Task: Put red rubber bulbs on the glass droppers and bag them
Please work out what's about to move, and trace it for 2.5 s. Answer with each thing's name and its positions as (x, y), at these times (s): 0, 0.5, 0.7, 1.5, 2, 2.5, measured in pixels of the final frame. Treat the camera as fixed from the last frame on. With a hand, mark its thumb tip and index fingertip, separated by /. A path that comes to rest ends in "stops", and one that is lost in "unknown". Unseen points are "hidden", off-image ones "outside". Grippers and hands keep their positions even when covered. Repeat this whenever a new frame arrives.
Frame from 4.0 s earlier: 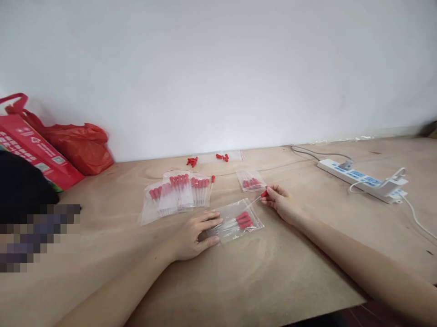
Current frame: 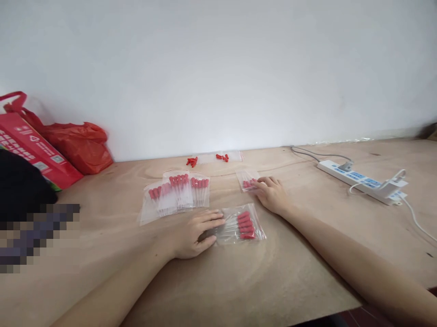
clear zip bag of droppers: (238, 225) (245, 217) (237, 210) (229, 194) stops
left hand: (213, 238)/(227, 223) (247, 224)/(247, 211) (238, 221)/(243, 210) (220, 211)/(226, 207) (218, 209)/(223, 207) (219, 209)/(222, 209)
right hand: (259, 191)/(252, 185) (262, 190)/(254, 186) (258, 196)/(252, 193) (248, 202)/(247, 205) (247, 205)/(246, 206) (248, 203)/(249, 208)

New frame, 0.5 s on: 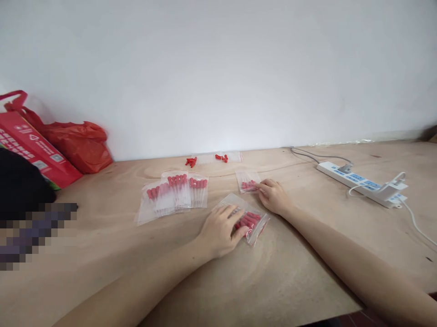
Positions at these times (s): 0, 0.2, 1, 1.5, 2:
clear zip bag of droppers: (243, 219) (234, 211) (227, 195) stops
left hand: (245, 226)/(244, 212) (235, 222)/(241, 212) (218, 212)/(224, 208) (216, 210)/(221, 208) (216, 210)/(219, 210)
right hand: (260, 192)/(253, 187) (257, 197)/(251, 194) (246, 203)/(245, 206) (245, 206)/(244, 207) (246, 205)/(247, 210)

